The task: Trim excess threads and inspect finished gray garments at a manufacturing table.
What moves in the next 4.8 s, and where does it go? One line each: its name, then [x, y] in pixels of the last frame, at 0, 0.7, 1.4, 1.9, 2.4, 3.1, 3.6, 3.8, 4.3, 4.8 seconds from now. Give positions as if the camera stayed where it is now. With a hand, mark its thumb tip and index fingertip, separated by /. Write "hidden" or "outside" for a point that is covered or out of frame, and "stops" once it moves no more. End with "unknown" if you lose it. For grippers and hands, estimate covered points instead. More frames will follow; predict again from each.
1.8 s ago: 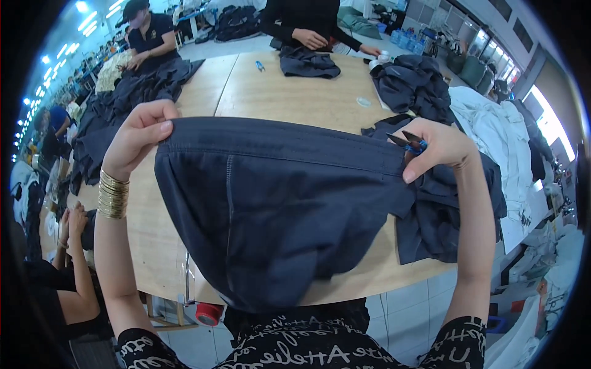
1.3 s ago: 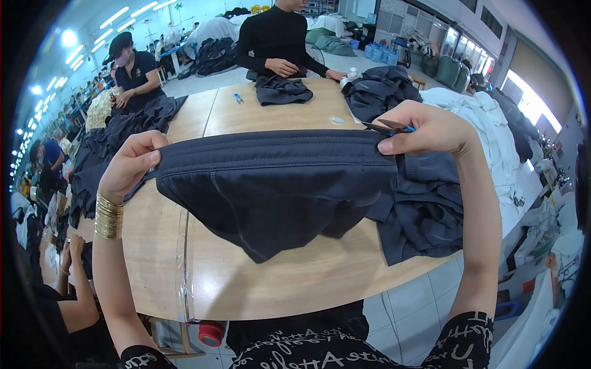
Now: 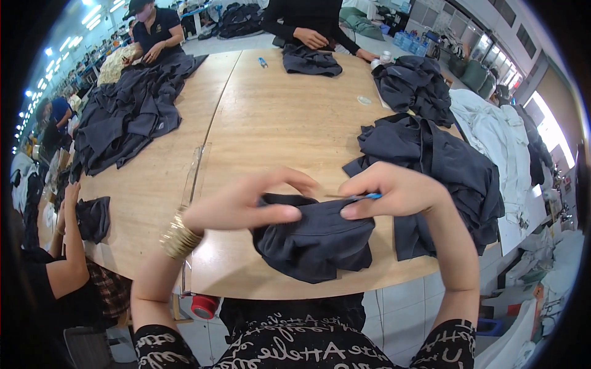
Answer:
dark gray shorts: [314, 235] [325, 230] [328, 228] [329, 226] [329, 226] [330, 224] [330, 228] [327, 228] stops
blue-handled thread snips: [362, 196] [347, 256] [348, 252] [348, 252] [347, 251] [345, 251] [372, 245] [359, 244] [355, 243] [354, 239]
left hand: [295, 211]/[303, 192] [316, 231]/[316, 230] [317, 234]/[317, 231] [318, 234]/[318, 232] [317, 231]/[317, 230] [319, 231]/[319, 231] [318, 224]/[316, 227] [321, 226]/[319, 228] [325, 226]/[324, 231] [324, 223]/[324, 230]
right hand: [349, 216]/[356, 210] [335, 256]/[332, 277] [337, 255]/[343, 279] [336, 254]/[342, 279] [336, 253]/[339, 273] [334, 254]/[339, 265] [347, 243]/[353, 230] [343, 250]/[358, 236] [342, 248]/[358, 237] [340, 244]/[356, 233]

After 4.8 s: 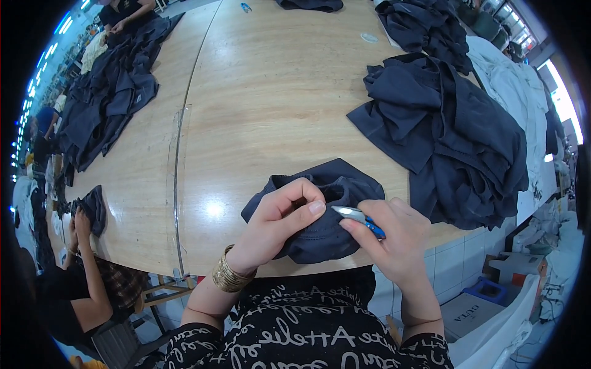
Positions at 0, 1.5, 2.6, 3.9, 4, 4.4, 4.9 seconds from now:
dark gray shorts: [319, 208] [314, 182] [319, 187] [312, 204] [313, 204] [317, 201] [290, 209]
blue-handled thread snips: [360, 220] [355, 216] [353, 221] [398, 170] [388, 155] [371, 146] [386, 178]
left hand: [320, 203]/[321, 210] [312, 211]/[292, 183] [321, 215]/[296, 191] [278, 264]/[290, 247] [278, 247]/[290, 233] [288, 205]/[289, 195] [218, 179]/[222, 174]
right hand: [343, 226]/[363, 212] [337, 219]/[349, 200] [339, 221]/[353, 206] [391, 170]/[396, 156] [381, 158]/[386, 143] [367, 152]/[374, 148] [382, 187]/[388, 179]

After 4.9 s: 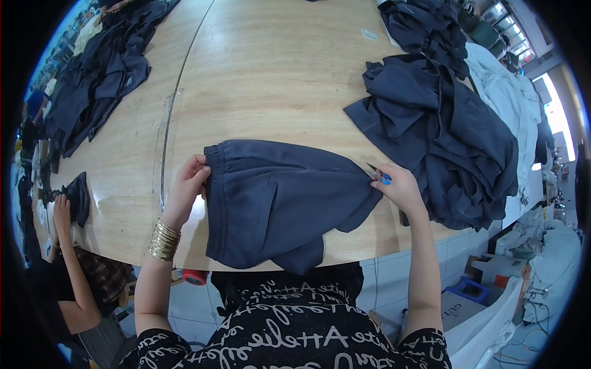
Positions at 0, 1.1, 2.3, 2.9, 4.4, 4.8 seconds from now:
dark gray shorts: [282, 201] [282, 204] [287, 200] [273, 133] [269, 179] [267, 172]
blue-handled thread snips: [380, 174] [366, 184] [379, 202] [455, 132] [361, 222] [314, 156]
left hand: [209, 168]/[213, 163] [245, 197]/[232, 166] [245, 196]/[236, 164] [170, 95]/[184, 82] [232, 207]/[236, 191] [297, 212]/[305, 201]
right hand: [374, 183]/[381, 176] [342, 179]/[347, 173] [359, 200]/[360, 206] [444, 114]/[445, 110] [343, 218]/[340, 202] [309, 163]/[310, 157]

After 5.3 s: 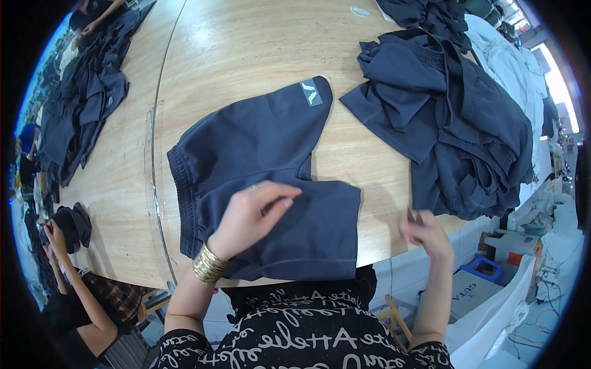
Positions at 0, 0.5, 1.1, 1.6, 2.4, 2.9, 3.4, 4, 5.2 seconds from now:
dark gray shorts: [263, 184] [272, 192] [254, 203] [251, 202] [254, 208] [253, 207] [256, 198] [247, 205] [263, 233]
blue-handled thread snips: [416, 220] [395, 219] [326, 169] [269, 138] [343, 200] [274, 181] [262, 151] [458, 200] [387, 181]
left hand: [289, 203]/[294, 192] [294, 90]/[290, 81] [199, 200]/[195, 188] [212, 192]/[205, 179] [223, 209]/[222, 212] [214, 188]/[214, 191] [217, 183]/[217, 186] [167, 187]/[169, 179] [169, 215]/[186, 210]
right hand: [397, 234]/[396, 235] [384, 220]/[385, 213] [313, 175]/[318, 167] [263, 148]/[264, 141] [325, 206]/[329, 198] [269, 187]/[266, 176] [256, 163]/[259, 153] [437, 197]/[437, 189] [370, 181]/[370, 188]

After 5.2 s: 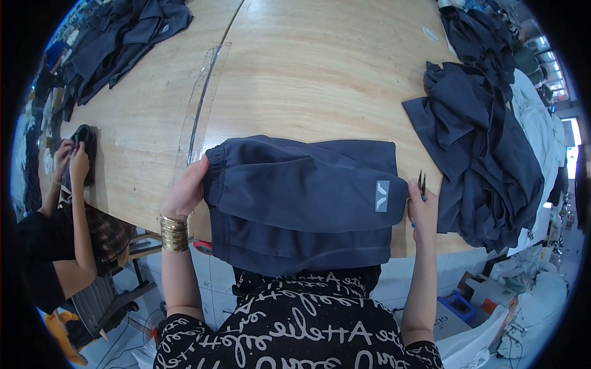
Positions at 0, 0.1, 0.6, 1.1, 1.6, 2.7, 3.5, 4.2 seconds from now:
dark gray shorts: [303, 201] [303, 202] [308, 122] [297, 124] [296, 127] [355, 156] [372, 165] [387, 169]
blue-handled thread snips: [422, 187] [418, 181] [437, 171] [378, 179] [373, 181] [415, 190] [440, 191] [423, 238]
left hand: [206, 156]/[222, 157] [207, 141]/[223, 143] [202, 131]/[196, 106] [215, 140]/[212, 125] [215, 147]/[210, 126] [304, 147]/[302, 154] [351, 173]/[345, 174] [372, 183]/[360, 205]
right hand: [408, 183]/[405, 189] [404, 177]/[403, 185] [422, 170]/[427, 160] [370, 175]/[374, 155] [371, 185]/[376, 161] [398, 183]/[398, 179] [423, 184]/[418, 186] [393, 225]/[407, 202]

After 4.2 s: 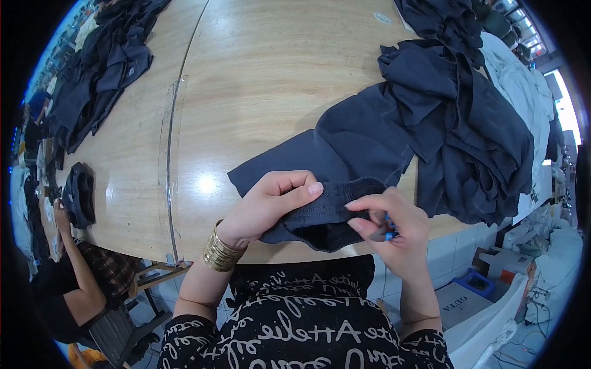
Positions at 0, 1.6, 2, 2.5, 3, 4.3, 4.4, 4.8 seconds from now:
blue-handled thread snips: [386, 230] [350, 215] [348, 219] [348, 220] [370, 242] [369, 242] [376, 234] [361, 225]
right hand: [351, 222]/[359, 195] [340, 223]/[358, 210] [339, 228]/[356, 212] [341, 226]/[359, 216] [340, 243]/[336, 229] [333, 255]/[342, 245] [335, 236]/[347, 224] [343, 231]/[360, 215]

